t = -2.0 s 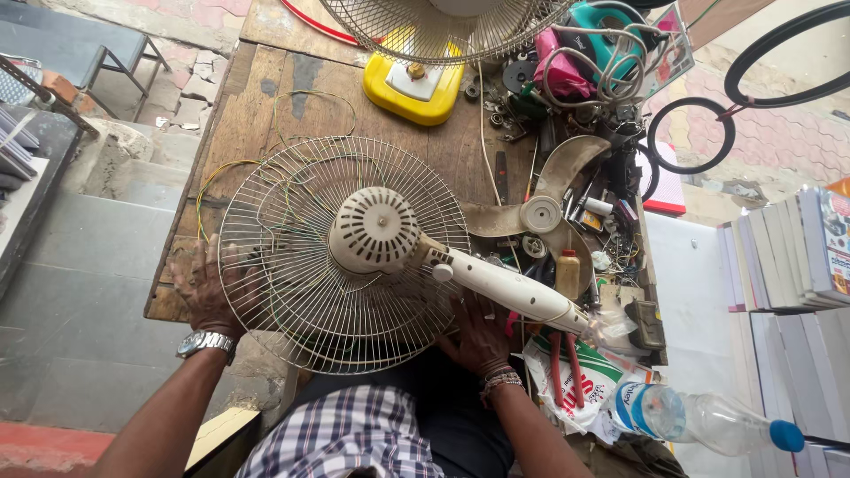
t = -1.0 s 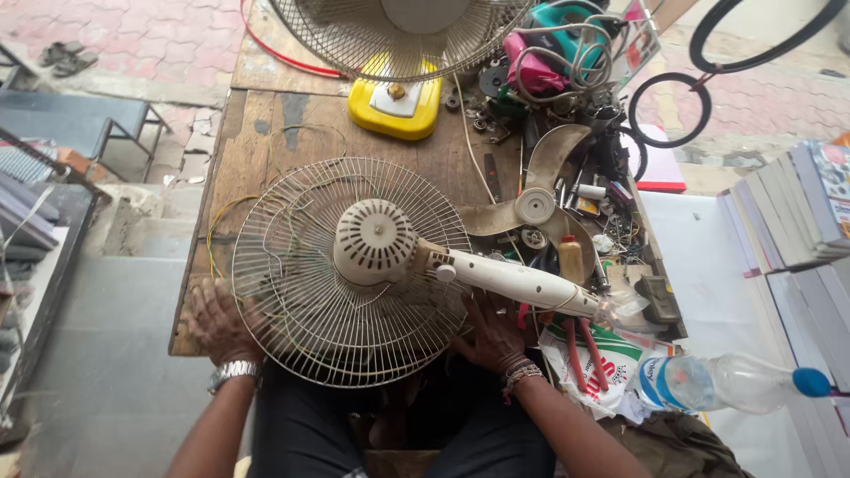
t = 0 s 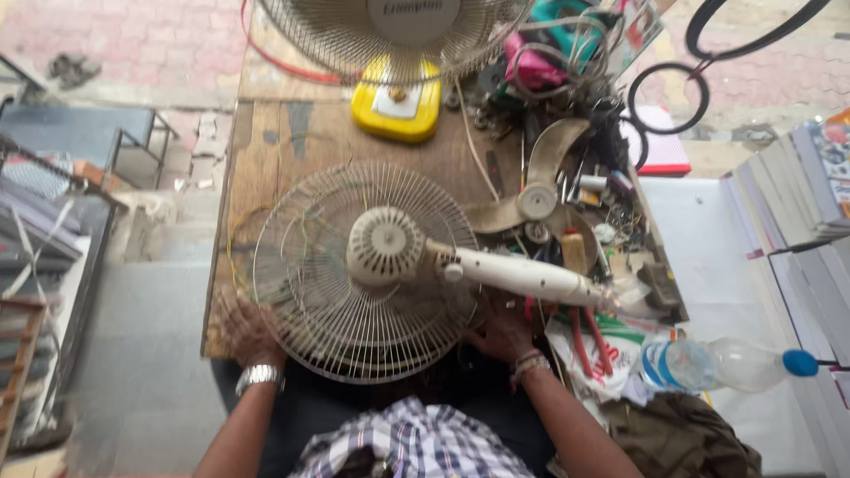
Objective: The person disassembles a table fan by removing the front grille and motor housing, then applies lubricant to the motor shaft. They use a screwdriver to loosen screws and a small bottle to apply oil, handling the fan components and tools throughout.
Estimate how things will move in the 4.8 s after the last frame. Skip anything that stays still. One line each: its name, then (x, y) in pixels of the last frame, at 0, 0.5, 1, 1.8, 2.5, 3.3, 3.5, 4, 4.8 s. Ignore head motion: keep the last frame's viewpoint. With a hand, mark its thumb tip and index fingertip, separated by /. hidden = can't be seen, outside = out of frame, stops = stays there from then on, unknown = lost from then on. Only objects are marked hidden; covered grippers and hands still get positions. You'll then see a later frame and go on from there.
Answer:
small oil bottle with red nozzle: (574, 251) (574, 251) (574, 251) (574, 251) (608, 257) (608, 206) stops
beige three-blade fan propeller: (537, 200) (537, 200) (537, 200) (537, 200) (537, 200) (537, 200) (537, 200) (547, 153) (543, 151)
left hand: (266, 299)/(234, 281) (279, 306)/(252, 298) (317, 302)/(265, 293) (332, 315)/(277, 290) (404, 274)/(384, 219) (407, 276)/(384, 222) (407, 277)/(384, 224) (407, 281)/(383, 225) (419, 279)/(390, 225)
right hand: (466, 333)/(478, 289) (536, 295)/(522, 280) (555, 280)/(527, 265) (558, 328)/(563, 321) (608, 241)/(629, 239) (577, 229)/(590, 215) (578, 226)/(584, 219) (575, 181)/(583, 166) (522, 200)/(526, 199)

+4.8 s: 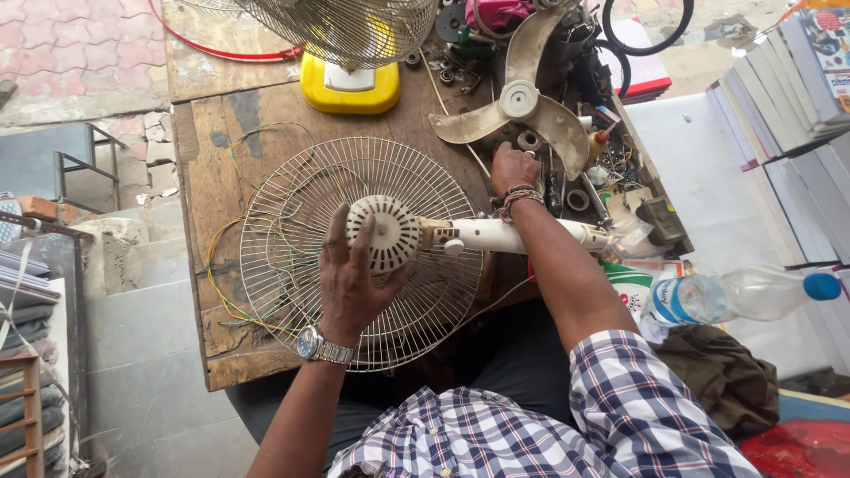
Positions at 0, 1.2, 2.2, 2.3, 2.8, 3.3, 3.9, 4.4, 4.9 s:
white table fan with wire grille: (392, 250) (388, 237) (389, 240) (389, 239) (390, 236) (389, 234) (392, 237) (391, 237) (386, 228)
white vented motor cover: (380, 235) (383, 209) stops
red and green screwdriver: hidden (602, 238) (406, 314) (404, 332) (433, 285) (366, 316) (447, 270) (375, 311) (347, 332)
left hand: (410, 263)/(367, 216) (404, 241)/(377, 172) (406, 236)/(371, 169) (411, 240)/(375, 174) (403, 243)/(377, 168) (404, 245)/(385, 165) (406, 240)/(386, 161) (403, 252)/(384, 168) (397, 252)/(379, 168)
right hand: (500, 154)/(504, 152) (605, 244)/(629, 225) (402, 349)/(392, 336) (398, 398)/(389, 399) (442, 298)/(459, 279) (370, 365)/(372, 355) (456, 275)/(472, 257) (386, 340)/(376, 345) (336, 387)/(336, 380)

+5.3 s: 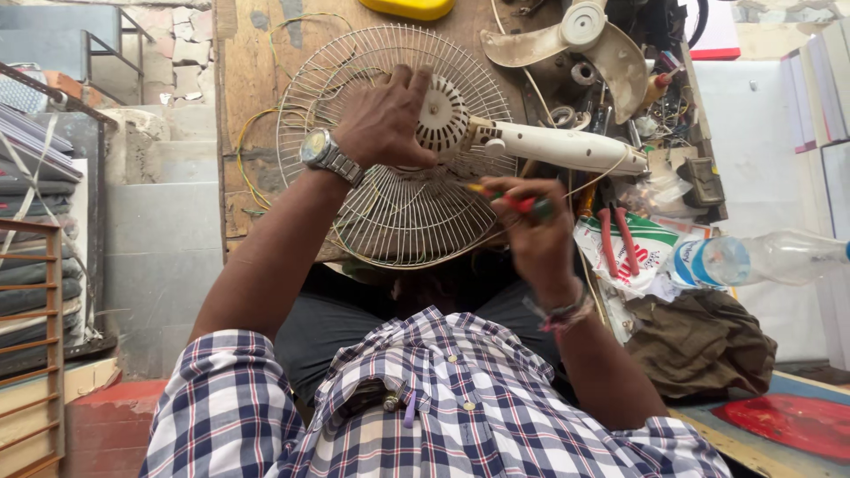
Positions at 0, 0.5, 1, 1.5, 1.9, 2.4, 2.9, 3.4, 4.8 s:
white table fan with wire grille: (428, 146) (423, 146) (412, 166) (414, 169) (418, 177) (423, 223) (420, 221) (417, 226) (422, 167)
white vented motor cover: (432, 117) (403, 145) (385, 180) (386, 184) (386, 192) (409, 250) (407, 249) (402, 255) (397, 146)
red and green screwdriver: (494, 195) (543, 184) (504, 143) (471, 103) (481, 123) (505, 135) (479, 230) (465, 156) (613, 44)
left hand: (436, 164)/(428, 70) (420, 175)/(410, 104) (406, 215)/(388, 153) (404, 221)/(390, 160) (402, 229)/(386, 174) (406, 305)/(427, 261) (427, 297)/(409, 252) (422, 304)/(394, 274) (397, 186)/(385, 100)
right hand: (497, 204)/(507, 193) (552, 191)/(581, 173) (501, 146)/(540, 103) (471, 86)/(485, 53) (489, 99)/(505, 84) (515, 126)/(562, 80) (481, 252)/(490, 244) (476, 132)/(498, 100) (661, 4)/(657, 7)

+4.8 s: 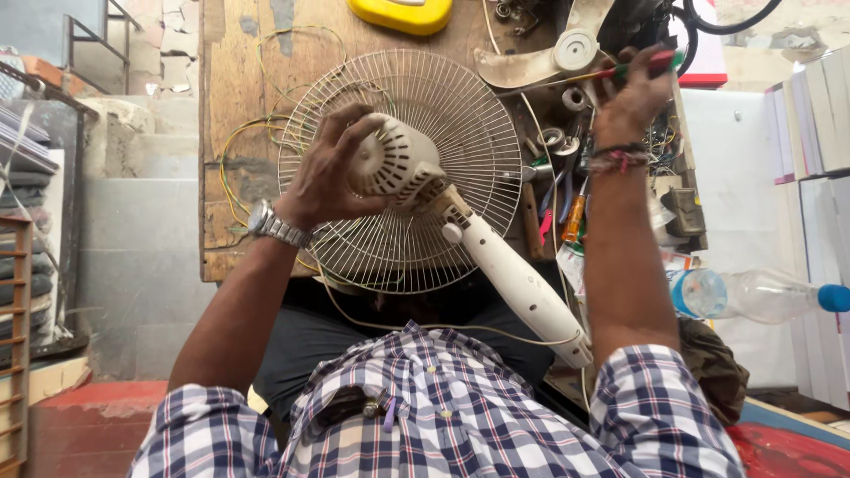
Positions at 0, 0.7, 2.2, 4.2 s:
white table fan with wire grille: (418, 183) (425, 168) (426, 156) (419, 151)
white vented motor cover: (394, 162) (410, 142) (422, 131) (218, 71)
red and green screwdriver: (604, 73) (471, 251) (464, 219) (524, 259)
left hand: (392, 200)/(386, 118) (432, 158)/(429, 93) (456, 138)/(440, 81) (245, 52)/(199, 28)
right hand: (650, 41)/(646, 42) (470, 265)/(495, 245) (453, 225)/(462, 220) (510, 261)/(524, 253)

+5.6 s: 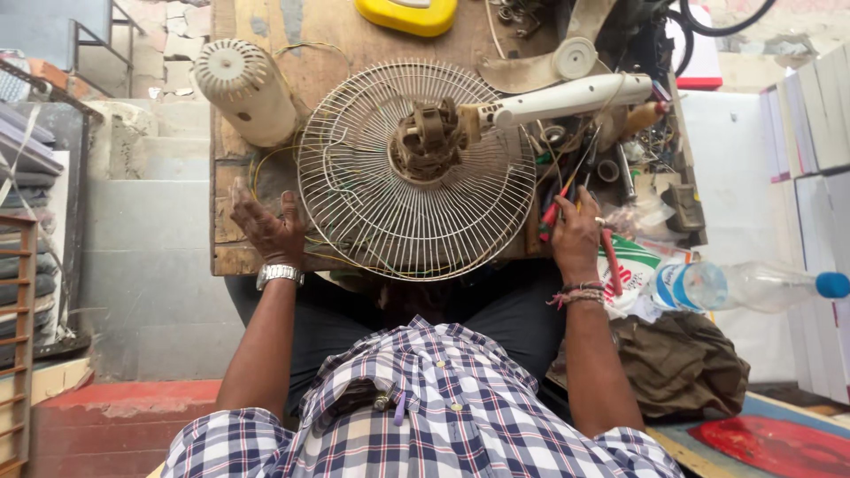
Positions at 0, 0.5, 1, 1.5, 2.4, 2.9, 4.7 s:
left hand: (290, 187)/(239, 173) (305, 194)/(284, 184) (299, 194)/(295, 192) (301, 203)/(290, 193) (299, 197)/(278, 185) (303, 197)/(283, 184) (316, 207)/(296, 195)
right hand: (564, 215)/(561, 194) (508, 253)/(522, 243) (494, 256)/(507, 245) (522, 256)/(523, 234) outside (758, 443)/outside (718, 318)/outside

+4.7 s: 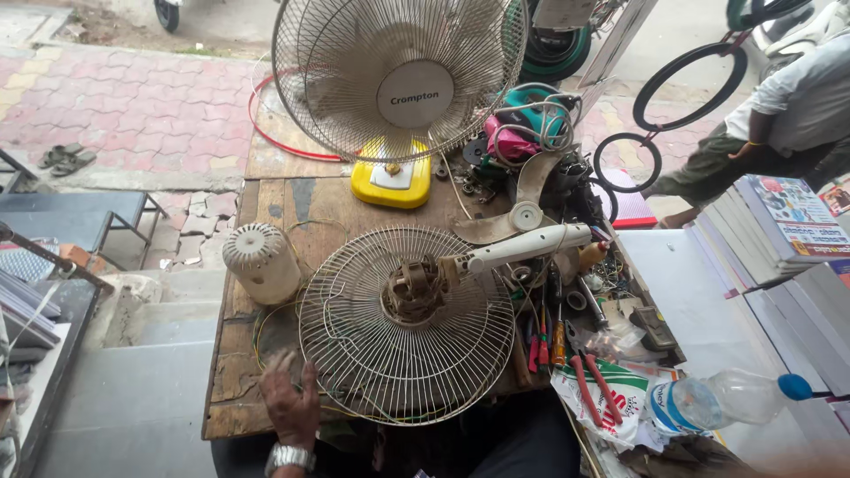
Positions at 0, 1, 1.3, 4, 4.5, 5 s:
left hand: (310, 362)/(291, 353) (329, 393)/(313, 377) (295, 351)/(279, 307) (344, 360)/(306, 332) stops
right hand: (661, 427)/(737, 398) (483, 290)/(469, 268) (517, 313)/(513, 280) unknown

